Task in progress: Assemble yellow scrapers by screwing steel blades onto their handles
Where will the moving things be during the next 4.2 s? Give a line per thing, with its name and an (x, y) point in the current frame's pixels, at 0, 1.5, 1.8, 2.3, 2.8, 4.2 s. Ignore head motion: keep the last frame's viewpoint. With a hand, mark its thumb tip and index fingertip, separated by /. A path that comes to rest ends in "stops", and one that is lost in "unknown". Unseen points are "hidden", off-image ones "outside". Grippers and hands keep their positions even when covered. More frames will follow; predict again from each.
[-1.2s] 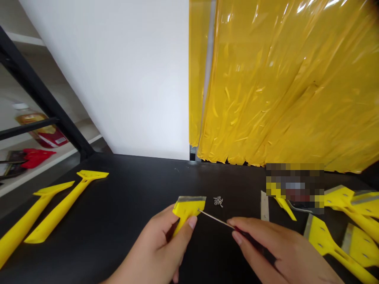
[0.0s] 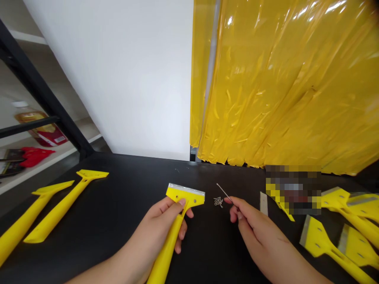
yellow scraper with steel blade: (176, 225) (176, 231) (180, 229) (182, 227) (217, 267) (184, 225)
red-handled screwdriver: (235, 205) (232, 238) (239, 236) (230, 235) (253, 224) (242, 204)
left hand: (187, 197)/(191, 215) (181, 204)/(194, 208) (186, 203)/(191, 216) (186, 202)/(193, 215) (220, 248)/(218, 259) (189, 199)/(190, 207)
right hand: (240, 217)/(227, 206) (232, 230)/(244, 241) (231, 223)/(243, 241) (228, 225)/(225, 228) (229, 232)/(228, 249) (237, 206)/(228, 205)

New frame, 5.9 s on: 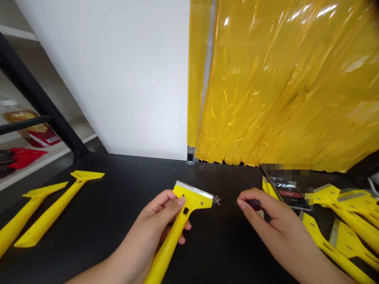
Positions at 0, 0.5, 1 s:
red-handled screwdriver: (246, 204) (252, 210) (247, 203)
right hand: (241, 204)/(239, 203) (248, 209)/(247, 212) (246, 204)/(243, 202)

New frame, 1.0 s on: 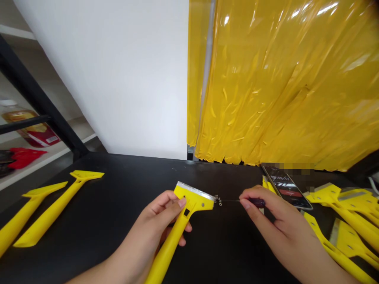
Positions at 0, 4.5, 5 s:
yellow scraper with steel blade: (180, 225) (197, 250) (197, 250)
left hand: (186, 197)/(186, 208) (205, 230)/(199, 235) (206, 232)/(201, 238)

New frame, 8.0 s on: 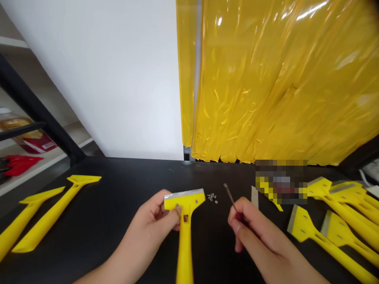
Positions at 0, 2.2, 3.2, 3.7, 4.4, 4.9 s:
red-handled screwdriver: (238, 213) (253, 212) (253, 252) (256, 231) (245, 225) (241, 223)
yellow scraper handle: (55, 212) (115, 253) (182, 239) (181, 244) (179, 251) (176, 256)
steel blade: (255, 197) (255, 197) (255, 197) (248, 206) (236, 202) (234, 216)
yellow clamp plate: hidden (240, 202) (224, 247) (224, 259) stops
left hand: (188, 207)/(181, 214) (156, 211)/(161, 216) (199, 241)/(207, 232) unknown
right hand: (232, 222)/(235, 238) (261, 208)/(245, 202) (265, 247)/(234, 230) (278, 226)/(248, 212) (259, 222)/(236, 203) (248, 219)/(236, 218)

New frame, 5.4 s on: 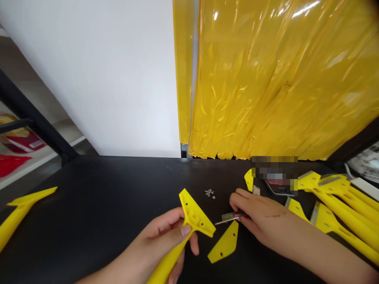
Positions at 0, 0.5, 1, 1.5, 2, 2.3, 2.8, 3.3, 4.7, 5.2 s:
red-handled screwdriver: (237, 218) (252, 212) (251, 213) (238, 213) (243, 226) (229, 231) (222, 238) (220, 241) (229, 227) (221, 208)
yellow scraper handle: (176, 252) (177, 257) (177, 253) (177, 249) (177, 254) (183, 259) (185, 263) (184, 267) (165, 255) (174, 267)
steel blade: (231, 216) (235, 222) (215, 231) (209, 237) (212, 224) (201, 224) (198, 227) (197, 231) (187, 216) (197, 235)
left hand: (193, 220)/(197, 238) (195, 226)/(200, 230) unknown
right hand: (243, 212)/(238, 217) (230, 210)/(233, 220) (218, 219)/(225, 228) (223, 224)/(230, 241) (222, 236)/(246, 251) (209, 233)/(232, 254) (204, 241)/(209, 265) (205, 252)/(220, 269) (244, 251)/(228, 235) (214, 241)/(215, 240)

